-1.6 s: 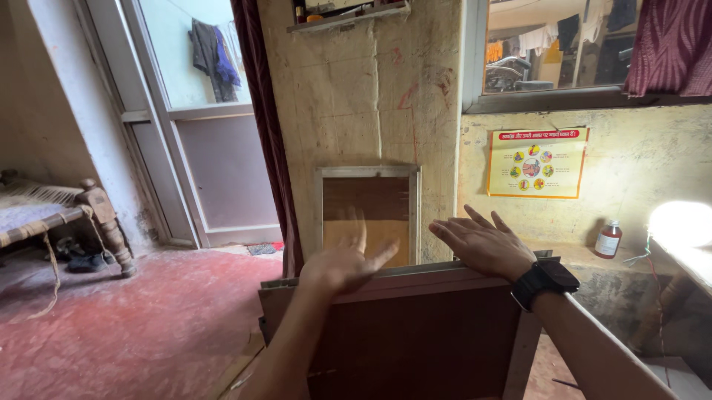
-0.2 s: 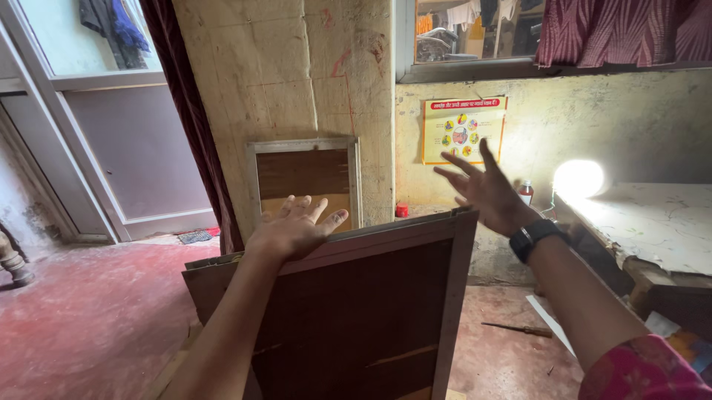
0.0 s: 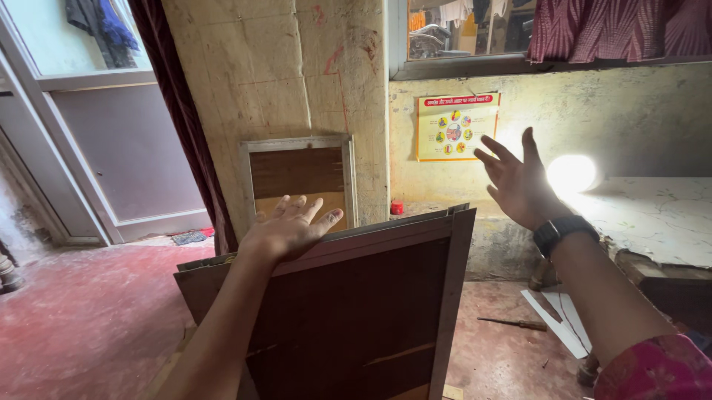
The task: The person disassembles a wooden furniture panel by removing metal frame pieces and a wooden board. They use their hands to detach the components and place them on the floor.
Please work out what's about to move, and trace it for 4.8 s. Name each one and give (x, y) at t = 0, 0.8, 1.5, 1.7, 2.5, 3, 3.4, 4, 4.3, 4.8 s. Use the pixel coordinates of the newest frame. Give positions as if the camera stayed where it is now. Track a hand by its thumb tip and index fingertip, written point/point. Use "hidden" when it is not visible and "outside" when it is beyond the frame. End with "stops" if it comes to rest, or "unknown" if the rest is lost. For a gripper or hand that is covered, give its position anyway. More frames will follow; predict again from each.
metal-framed dark wooden panel: (343, 317) (340, 317) (343, 318) (340, 316) (343, 300) (340, 300) (339, 303) (343, 308) stops
left hand: (338, 215)/(318, 198) (338, 214)/(318, 201) (338, 211)/(322, 208) (336, 210)/(326, 214) (265, 198)/(228, 153) (263, 214)/(255, 228) (268, 217)/(260, 241) (247, 227)/(246, 236) (252, 229)/(247, 236) (240, 224)/(242, 235)
right hand: (528, 131)/(479, 140) (426, 157)/(416, 153) (329, 200)/(352, 222) (329, 198)/(347, 219) (327, 204)/(343, 221) (330, 206)/(346, 224) (293, 195)/(312, 191) (236, 214)/(252, 227) stops

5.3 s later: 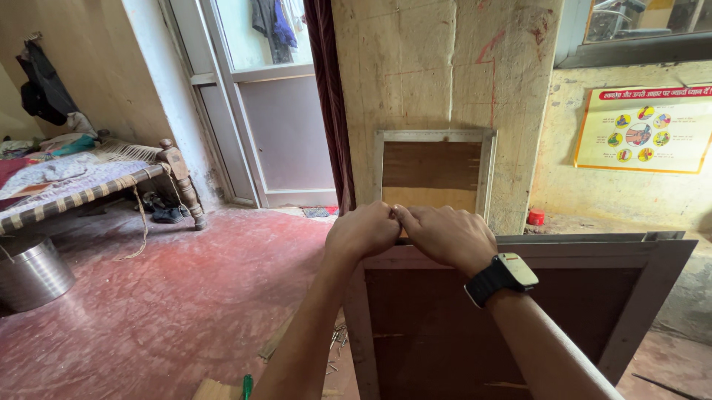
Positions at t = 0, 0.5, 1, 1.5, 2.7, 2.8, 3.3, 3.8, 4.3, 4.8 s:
metal-framed dark wooden panel: (495, 328) (494, 339) (464, 348) (483, 348) (510, 329) (510, 332) (581, 290) (681, 250) (694, 293) (521, 323)
left hand: (391, 217)/(387, 226) (392, 216)/(387, 225) (432, 210)/(383, 233) (406, 272)/(431, 219) outside/(673, 241) outside/(711, 234) outside outside outside outside
right hand: (401, 210)/(404, 219) (402, 207)/(410, 225) (528, 279)/(522, 200) (625, 286)/(592, 224) outside/(692, 204) outside outside outside outside outside

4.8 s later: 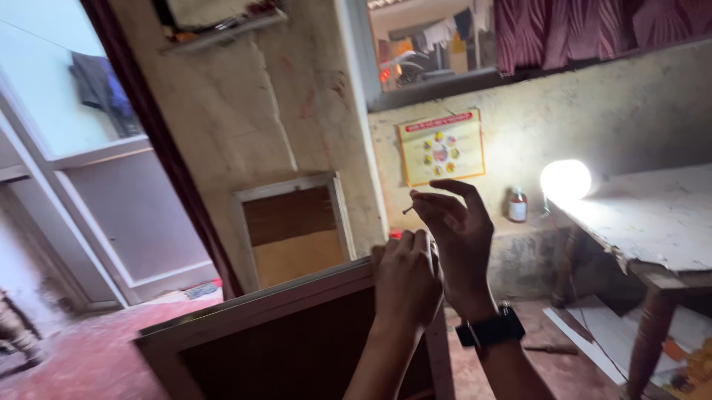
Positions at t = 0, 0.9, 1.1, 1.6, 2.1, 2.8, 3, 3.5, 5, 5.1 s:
metal-framed dark wooden panel: (306, 350) (274, 375) (269, 371) (286, 374) (292, 386) (342, 372) (347, 367) (338, 372) (313, 358) (318, 358)
thin metal screw: (408, 209) (348, 213) (349, 210) (270, 211) (78, 324) (193, 298) (198, 288) (200, 257) (183, 285) (186, 280)
left hand: (437, 258)/(424, 247) (344, 212)/(349, 216) (343, 216)/(349, 224) (262, 232)/(262, 230) (88, 330)/(95, 331) (194, 309)/(204, 303) (198, 298)/(207, 292) (197, 266)/(202, 269) (182, 299)/(182, 294) (183, 294)/(183, 289)
right hand: (420, 205)/(435, 183) (352, 204)/(364, 183) (376, 192)/(384, 178) (357, 251)/(371, 252) (358, 250)/(371, 250) (415, 265)/(428, 238) (426, 264)/(442, 236) (412, 264)/(428, 236) (254, 304)/(265, 260) (254, 307)/(264, 262)

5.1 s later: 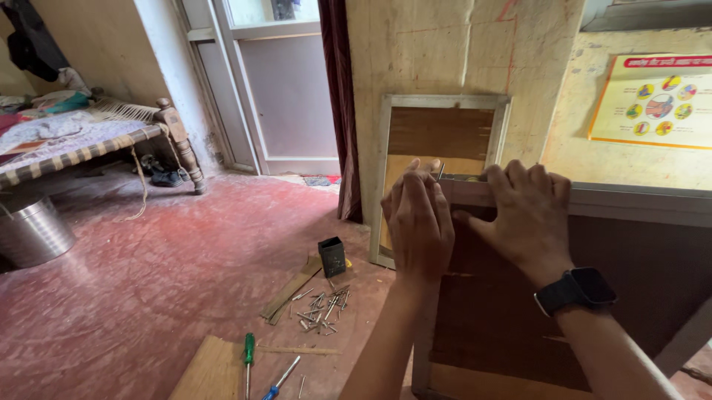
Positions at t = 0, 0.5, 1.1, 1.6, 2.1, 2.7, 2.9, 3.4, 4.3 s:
metal-framed dark wooden panel: (556, 294) (576, 312) (557, 325) (556, 325) (530, 322) (544, 330) (542, 330) (528, 322) (565, 291)
thin metal screw: (441, 171) (453, 187) (454, 194) hidden hidden (331, 348) (329, 347) (288, 362) (429, 173)
left hand: (435, 184)/(433, 179) (445, 195)/(447, 184) (451, 203)/(449, 194) (416, 218)/(419, 218) (318, 367)/(316, 359) (333, 358)/(334, 335) (331, 357)/(334, 334) (282, 363)/(281, 354) (425, 153)/(428, 151)
right hand: (461, 220)/(488, 179) (463, 226)/(483, 182) (460, 208)/(489, 189) (455, 205)/(491, 191) (457, 205)/(493, 196) (457, 208)/(493, 189) (457, 208)/(493, 190) (454, 205)/(491, 191) (445, 200)/(481, 192)

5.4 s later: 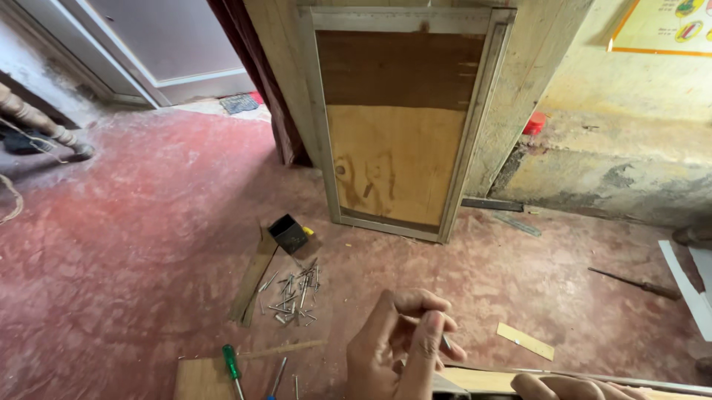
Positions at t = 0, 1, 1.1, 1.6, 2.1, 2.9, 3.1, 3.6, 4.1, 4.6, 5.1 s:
metal-framed dark wooden panel: (567, 389) outside (619, 399) outside outside outside outside outside outside outside (554, 393)
left hand: (436, 316)/(440, 313) (435, 357)/(408, 334) (439, 345)/(398, 330) (429, 330)/(426, 308) (403, 320)/(386, 307) (394, 304)/(395, 289) (403, 307)/(405, 292) (412, 316)/(410, 297) (366, 285)/(404, 278) (364, 260)/(411, 250) (351, 257)/(386, 267)
right hand: (474, 377)/(499, 351) (462, 356)/(491, 319) (466, 344)/(495, 312) (452, 340)/(491, 314) outside outside outside outside outside outside outside

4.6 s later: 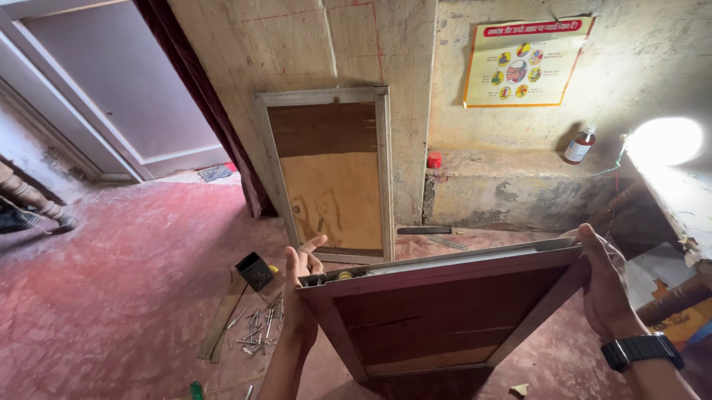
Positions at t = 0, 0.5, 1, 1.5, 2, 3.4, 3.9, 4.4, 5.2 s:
metal-framed dark wooden panel: (436, 314) (433, 313) (442, 312) (443, 321) (441, 321) (411, 363) (378, 382) (382, 377) (377, 335)
left hand: (284, 249)/(324, 240) (280, 257)/(311, 261) (301, 266)/(344, 270) (287, 284)/(321, 288) (349, 344)/(344, 326) (299, 386)/(297, 382) outside outside (193, 353)/(164, 345)
right hand: (588, 233)/(570, 242) (607, 237)/(557, 242) (622, 261)/(569, 250) (556, 296)/(565, 295) (545, 297)/(551, 302) (340, 367)/(323, 348) outside/(256, 389) outside/(256, 391) (262, 337)/(269, 321)

